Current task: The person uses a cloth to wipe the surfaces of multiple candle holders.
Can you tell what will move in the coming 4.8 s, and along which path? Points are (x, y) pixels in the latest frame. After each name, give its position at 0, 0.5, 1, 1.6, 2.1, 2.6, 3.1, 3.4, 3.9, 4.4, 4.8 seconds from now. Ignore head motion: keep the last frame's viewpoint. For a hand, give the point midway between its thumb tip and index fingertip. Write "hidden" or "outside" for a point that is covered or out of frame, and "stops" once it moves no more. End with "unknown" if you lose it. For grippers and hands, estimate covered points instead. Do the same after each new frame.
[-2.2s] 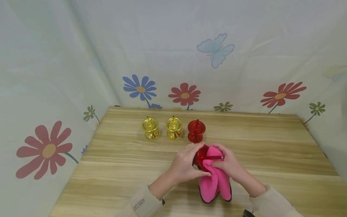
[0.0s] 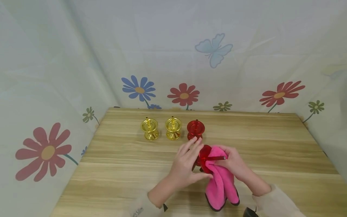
tall red candle holder: (203, 159) (199, 167) (201, 159) (195, 167) (200, 156) (199, 167) (196, 164) (186, 151) (193, 151) (188, 147) (188, 147)
pink cloth: (220, 180) (221, 185) (217, 181) (219, 186) (217, 181) (221, 179) (220, 156) (215, 155) (209, 161) (202, 164) (198, 168)
left hand: (205, 160) (202, 162) (203, 159) (199, 157) (201, 156) (202, 165) (196, 157) (183, 141) (191, 141) (186, 138) (185, 138)
right hand: (205, 154) (200, 162) (202, 156) (199, 163) (201, 155) (199, 158) (213, 138) (217, 138) (210, 143) (200, 151) (196, 152)

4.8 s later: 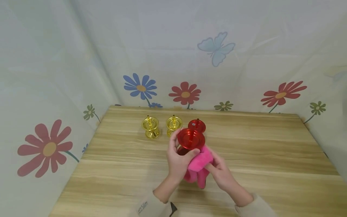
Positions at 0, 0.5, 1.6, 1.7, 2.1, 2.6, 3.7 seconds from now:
tall red candle holder: (190, 145) (193, 153) (194, 152) (195, 150) (197, 148) (199, 152) (199, 151)
pink cloth: (199, 166) (202, 170) (205, 169) (205, 169) (206, 166) (211, 168) (211, 166)
left hand: (187, 136) (188, 138) (184, 133) (184, 131) (189, 136) (188, 133) (198, 136)
right hand: (198, 150) (200, 150) (205, 150) (206, 149) (206, 148) (209, 150) (211, 148)

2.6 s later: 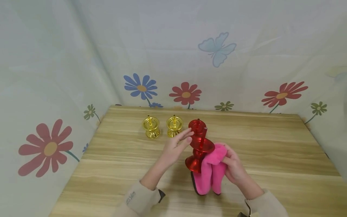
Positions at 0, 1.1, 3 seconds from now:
tall red candle holder: (200, 153) (199, 151) (213, 138)
pink cloth: (211, 169) (212, 167) (295, 145)
left hand: (189, 133) (199, 136) (210, 131)
right hand: (210, 150) (212, 149) (288, 128)

